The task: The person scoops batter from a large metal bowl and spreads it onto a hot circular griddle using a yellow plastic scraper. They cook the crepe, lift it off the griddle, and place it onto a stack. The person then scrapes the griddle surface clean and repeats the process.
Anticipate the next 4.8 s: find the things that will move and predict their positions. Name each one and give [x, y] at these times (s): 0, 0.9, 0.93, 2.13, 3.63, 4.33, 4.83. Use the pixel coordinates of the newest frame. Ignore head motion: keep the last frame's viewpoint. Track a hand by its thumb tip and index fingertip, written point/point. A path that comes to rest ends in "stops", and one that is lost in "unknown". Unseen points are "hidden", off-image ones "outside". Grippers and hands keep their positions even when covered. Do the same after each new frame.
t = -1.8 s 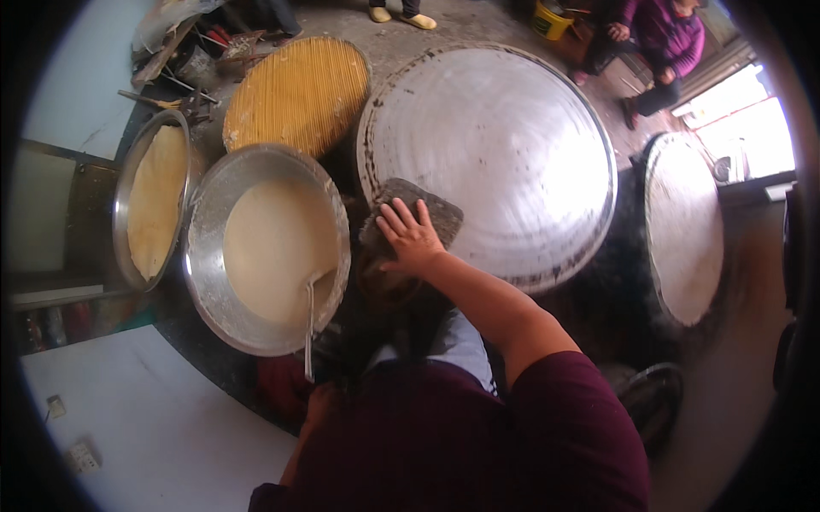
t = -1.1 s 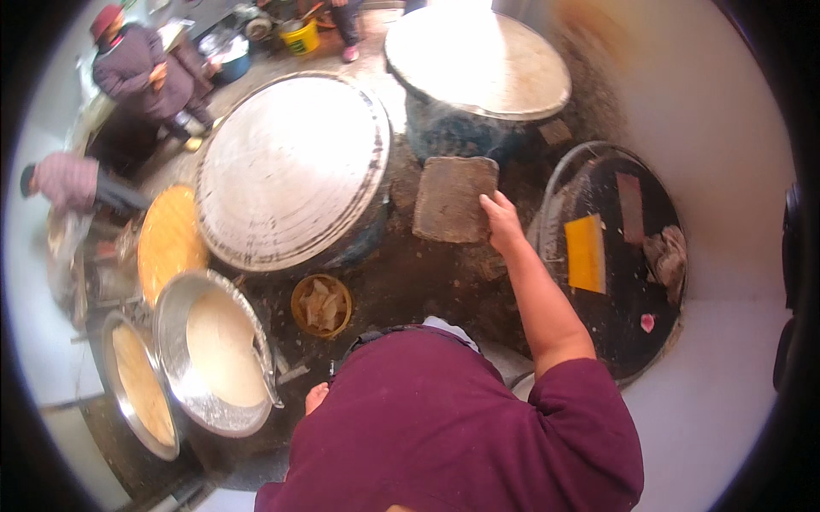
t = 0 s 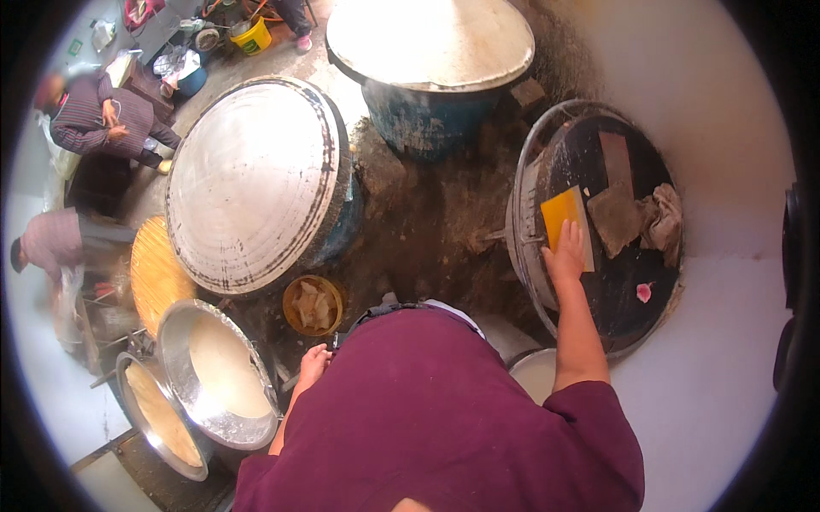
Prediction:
yellow plastic scraper: [566, 228] [555, 128] [547, 123] [492, 112] [525, 19] outside [324, 30]
left hand: [324, 351]/[325, 344] [339, 315]/[340, 312] [341, 311]/[342, 308] [350, 171]/[353, 160] [368, 112]/[366, 114] [368, 110]/[364, 113] [364, 120]/[359, 121]
right hand: [547, 249]/[569, 220] [575, 146]/[572, 143] [570, 129]/[566, 129] [502, 112]/[508, 117] [526, 18]/[525, 22] outside [329, 26]/[314, 29]

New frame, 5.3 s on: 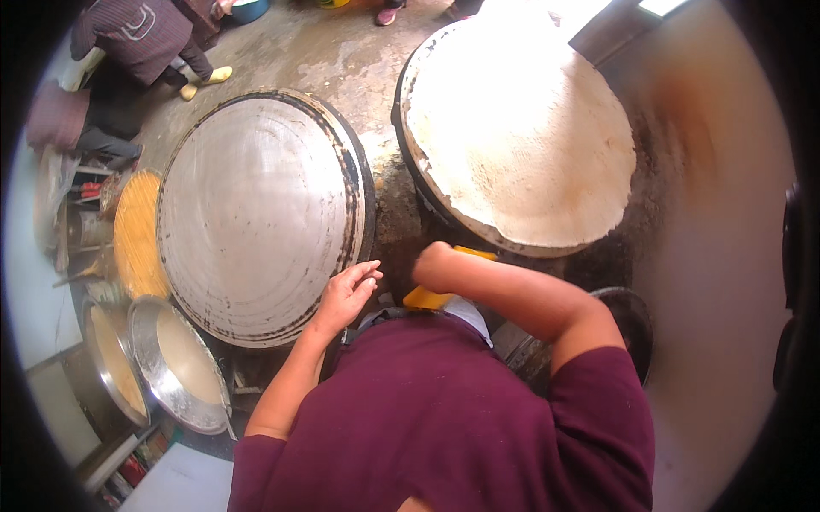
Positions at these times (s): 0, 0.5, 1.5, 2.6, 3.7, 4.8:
yellow plastic scraper: [446, 280] [557, 287] [527, 228] [553, 217] [529, 176] [484, 102]
large thin crepe: [518, 132] [518, 132] [536, 120] [546, 115] [539, 100] [556, 69]
left hand: [371, 281]/[375, 262] [421, 243]/[428, 227] [508, 164]/[507, 161] [533, 134]/[532, 130] [485, 128]/[474, 127] [547, 9]/[539, 4]
right hand: [434, 286]/[433, 281] [574, 290]/[570, 287] [541, 254]/[535, 235] [555, 231]/[552, 217] [544, 164]/[549, 168] [484, 111]/[478, 106]

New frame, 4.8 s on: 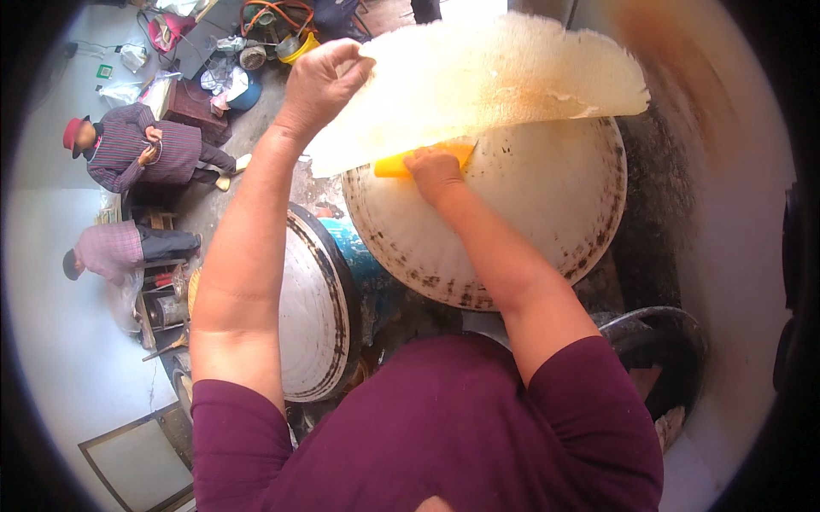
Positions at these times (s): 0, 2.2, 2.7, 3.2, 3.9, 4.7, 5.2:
yellow plastic scraper: [420, 159] [515, 248] [482, 381] [471, 409] [377, 441] [357, 447] [340, 443]
large thin crepe: [480, 83] hidden [188, 294] [227, 398] [209, 394] [212, 415] [213, 414]
right hand: [423, 168]/[416, 166] [513, 279]/[510, 263] [477, 435]/[479, 423] [462, 445]/[464, 434] [364, 459]/[364, 450] [346, 458]/[351, 457] [328, 454]/[331, 451]

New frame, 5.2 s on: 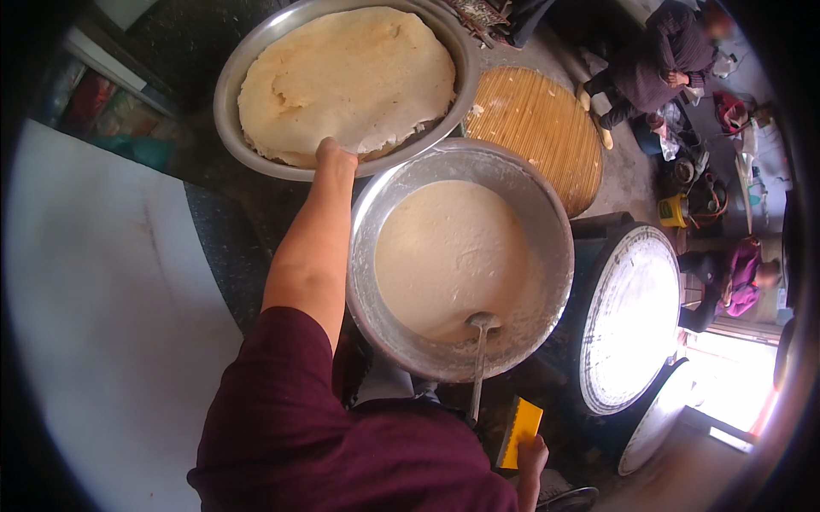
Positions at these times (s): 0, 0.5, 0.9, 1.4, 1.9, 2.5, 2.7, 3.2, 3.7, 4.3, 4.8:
gray-brown square wiping pad: outside outside outside outside outside [638, 465] [639, 453] [653, 439] [643, 434] [674, 394] [681, 379]
yellow plastic scraper: [519, 433] [531, 463] outside outside outside stops
large thin crepe: [346, 82] [359, 71] stops
left hand: [328, 134]/[334, 132] [421, 185]/[414, 178] [561, 399]/[568, 382] [571, 437]/[577, 424] [584, 422]/[587, 413] [623, 419]/[624, 415] [625, 411]/[625, 406] [633, 419]/[631, 412] [620, 422]/[619, 416] [633, 422]/[632, 414] [642, 428]/[640, 420]
right hand: [525, 442]/[529, 441] [509, 455]/[516, 448] outside outside outside [623, 466]/[624, 467] [633, 446]/[640, 447] [660, 433]/[660, 438] [630, 429]/[640, 421] [679, 384]/[682, 383] [688, 370]/[692, 369]

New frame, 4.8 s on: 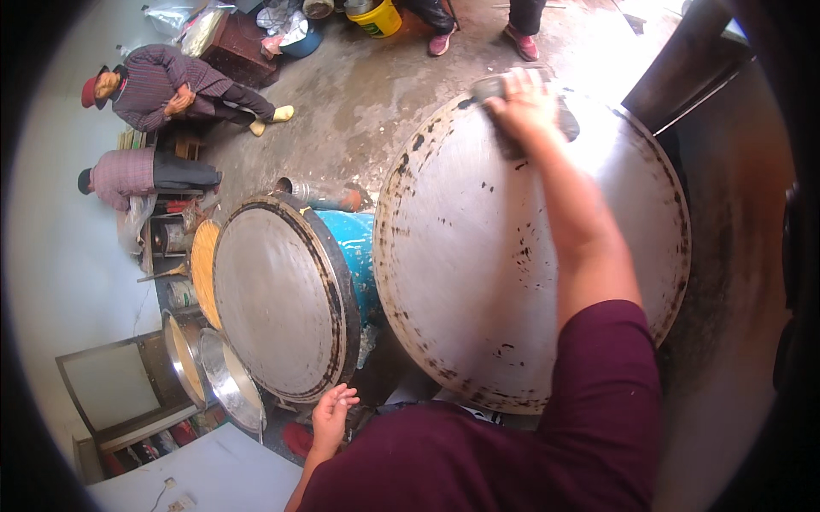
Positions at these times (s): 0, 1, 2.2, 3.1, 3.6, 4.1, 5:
gray-brown square wiping pad: [525, 113] [394, 258] [670, 222] [447, 363] [515, 434] outside outside
left hand: [342, 398]/[343, 385] [344, 407]/[346, 394] [357, 388]/[362, 376] [321, 420]/[325, 410] [321, 450]/[326, 442] [359, 477]/[369, 472] [288, 442]/[288, 434]
right hand: [493, 98]/[510, 73] [366, 276]/[366, 240] [670, 194]/[693, 198] [426, 372]/[429, 338] [535, 448]/[542, 434] outside [486, 510]/[501, 506]

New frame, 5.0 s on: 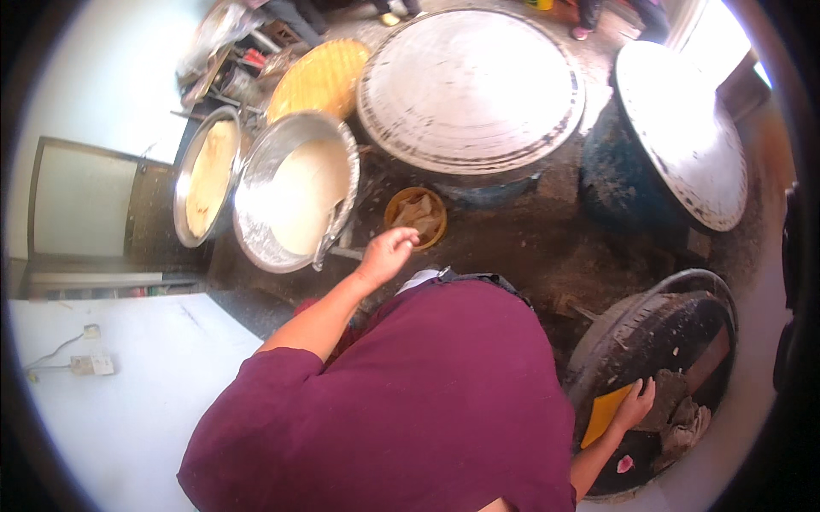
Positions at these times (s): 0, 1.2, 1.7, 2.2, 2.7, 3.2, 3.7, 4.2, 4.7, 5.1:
metal ladle: [328, 236] [323, 215] [304, 239] [303, 236] [291, 215] [313, 226] [316, 169] [293, 190] [292, 206] [322, 225]
white plastic spreader: hidden hidden hidden hidden [521, 488] outside outside [496, 507] [532, 476] [562, 444]
left hand: [407, 244]/[412, 232] [326, 217]/[325, 220] [303, 247]/[308, 248] [303, 245]/[308, 244] [293, 220]/[298, 218] [305, 234]/[312, 226] [310, 168]/[317, 176] [290, 199]/[295, 193] [290, 228]/[296, 217] [320, 226]/[322, 227]
right hand: [640, 382]/[650, 377] [486, 450]/[497, 456] [526, 446]/[536, 451] [517, 460]/[527, 460] [514, 492]/[522, 493] [499, 492]/[511, 494] [472, 497]/[487, 501] [462, 506]/[481, 511] [458, 511]/outside [536, 474]/[546, 462]

